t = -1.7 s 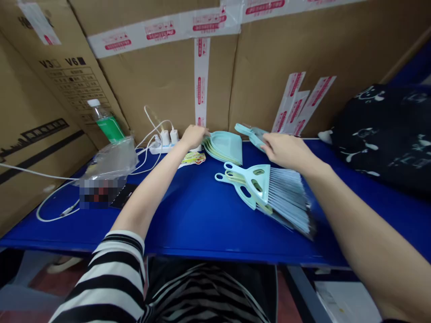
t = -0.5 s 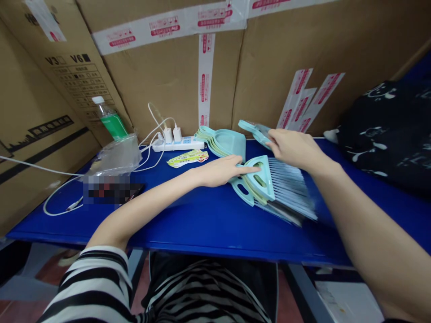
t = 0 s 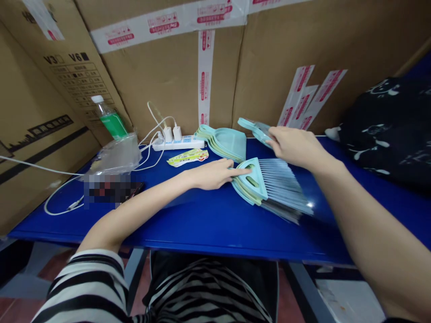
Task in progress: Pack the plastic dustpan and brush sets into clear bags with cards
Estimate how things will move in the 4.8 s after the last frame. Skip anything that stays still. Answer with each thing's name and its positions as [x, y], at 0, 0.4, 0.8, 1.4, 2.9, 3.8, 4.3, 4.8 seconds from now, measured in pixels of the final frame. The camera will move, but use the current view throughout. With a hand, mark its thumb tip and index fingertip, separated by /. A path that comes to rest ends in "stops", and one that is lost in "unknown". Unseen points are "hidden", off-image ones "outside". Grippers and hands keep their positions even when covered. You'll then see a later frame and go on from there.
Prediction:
light blue hand brush: [263, 133] [248, 140] [235, 150] [199, 164] [191, 173] [148, 201] [175, 185] [194, 166]
light blue dustpan: [260, 133] [245, 140] [233, 152] [200, 171] [195, 179] [153, 205] [180, 191] [199, 173]
clear plastic bag: [263, 128] [242, 134] [233, 142] [198, 174] [193, 183] [161, 206] [180, 192] [196, 172]
yellow printed card: hidden hidden hidden [212, 156] [211, 172] [189, 159] hidden hidden
light blue hand brush: [263, 179] [268, 180] [277, 184] stops
pile of blue and green brushes: [257, 192] [259, 190] [247, 182] stops
left hand: [228, 178]/[250, 171] [227, 172]/[254, 170] [214, 169]/[228, 165] [181, 176]/[189, 163] [162, 177]/[176, 171] [112, 206]/[131, 194] [143, 192]/[158, 183] [169, 180]/[181, 170]
right hand: [266, 141]/[265, 144] [252, 147]/[251, 152] [245, 155]/[243, 160] [200, 183]/[206, 183] [210, 168]/[205, 153] [192, 152]/[182, 150] [194, 176]/[200, 176] [208, 164]/[207, 165]

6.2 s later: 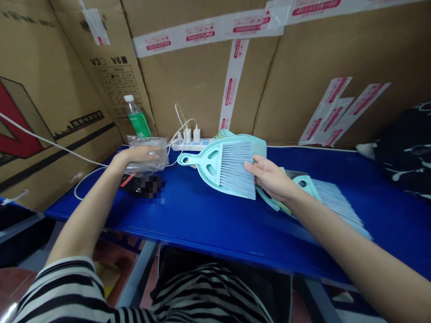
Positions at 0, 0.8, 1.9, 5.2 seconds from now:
light blue hand brush: [222, 165] [225, 166] [310, 146] [305, 180]
light blue dustpan: [227, 170] [230, 171] [260, 143] [251, 143]
left hand: [160, 153]/[160, 149] [181, 153]/[184, 151] [242, 135]/[248, 129] unknown
right hand: [235, 162]/[232, 158] [234, 163]/[234, 159] [293, 147]/[296, 156] [281, 179]/[300, 201]

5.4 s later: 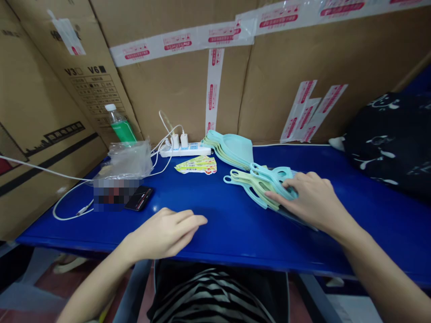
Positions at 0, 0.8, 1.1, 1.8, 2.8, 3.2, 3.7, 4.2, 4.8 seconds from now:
light blue hand brush: [286, 179] [280, 176] [281, 176] [271, 175] [277, 174] [281, 176] [287, 179] [290, 180] [293, 184]
left hand: [190, 223]/[204, 225] [194, 205]/[199, 204] [196, 205]/[199, 205] [199, 205]/[199, 207] [224, 185]/[229, 180] [232, 183]/[235, 175] stops
right hand: [261, 184]/[285, 199] [261, 188]/[282, 192] [268, 190]/[283, 195] [249, 198]/[266, 195] [256, 191]/[273, 197] [259, 184]/[282, 198] [271, 188]/[298, 195] [277, 188]/[303, 198] [275, 195]/[302, 201]

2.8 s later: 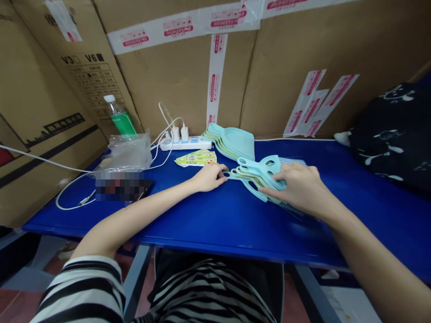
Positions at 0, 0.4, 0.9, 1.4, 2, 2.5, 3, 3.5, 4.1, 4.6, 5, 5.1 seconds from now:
light blue hand brush: [277, 169] [281, 170] [286, 172] [290, 174] [293, 178] [283, 173] [288, 175] [288, 179] [301, 180] [305, 182] [307, 186] [307, 186]
left hand: [224, 179]/[228, 174] [232, 177]/[234, 170] [230, 177]/[235, 169] [229, 178]/[235, 170] [229, 178]/[235, 170] [248, 173]/[245, 158] [253, 168]/[251, 163] [252, 168]/[250, 164] [252, 170]/[251, 164] [220, 184]/[226, 175] [202, 197]/[198, 197] [202, 197]/[198, 197]
right hand: [255, 185]/[272, 191] [258, 177]/[281, 192] [270, 181]/[297, 188] [275, 181]/[302, 192] [274, 188]/[301, 195] [270, 186]/[294, 190] [272, 188]/[300, 189] [269, 182]/[278, 178] [255, 165]/[246, 157] [254, 173]/[249, 158] [245, 181]/[248, 154] [245, 181]/[248, 155]

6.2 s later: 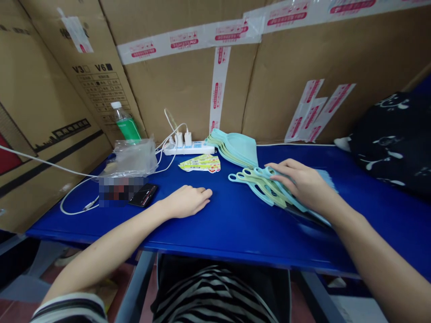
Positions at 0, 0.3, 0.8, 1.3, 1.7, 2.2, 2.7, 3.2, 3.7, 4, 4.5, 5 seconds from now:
light blue hand brush: [306, 182] [309, 184] [311, 186] [312, 186] [311, 186] [312, 186] [312, 187] [313, 189] [319, 192] [320, 193] [327, 194] [329, 193]
pile of blue and green brushes: [275, 190] [276, 191] [275, 190] [276, 190] [275, 190] [275, 191] [275, 190] [275, 186] [276, 185] [276, 185] [281, 183] [283, 183]
right hand: [269, 171]/[259, 170] [263, 174]/[254, 170] [265, 173]/[259, 169] [266, 174]/[259, 169] [266, 175]/[257, 168] [265, 176]/[259, 169] [264, 178]/[259, 167] [254, 184]/[251, 163] [250, 186]/[248, 167] [250, 186]/[249, 166] [254, 183]/[254, 164] [255, 183]/[255, 163]

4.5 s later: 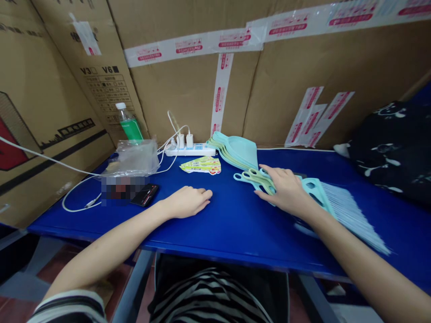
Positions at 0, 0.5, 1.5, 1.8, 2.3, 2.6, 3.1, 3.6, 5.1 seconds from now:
left hand: [207, 202]/[202, 203] [207, 202]/[203, 203] [207, 200]/[204, 202] [205, 197]/[206, 196] [204, 196]/[206, 195] [205, 196]/[206, 193] [206, 197]/[201, 197] [207, 198]/[205, 195] [206, 198]/[207, 197]
right hand: [254, 186]/[254, 167] [255, 186]/[256, 166] [232, 198]/[220, 192] [224, 191]/[217, 193] [224, 189]/[219, 189] [224, 190]/[217, 186] [223, 191]/[220, 190] [225, 190]/[221, 189] [225, 192]/[218, 187]

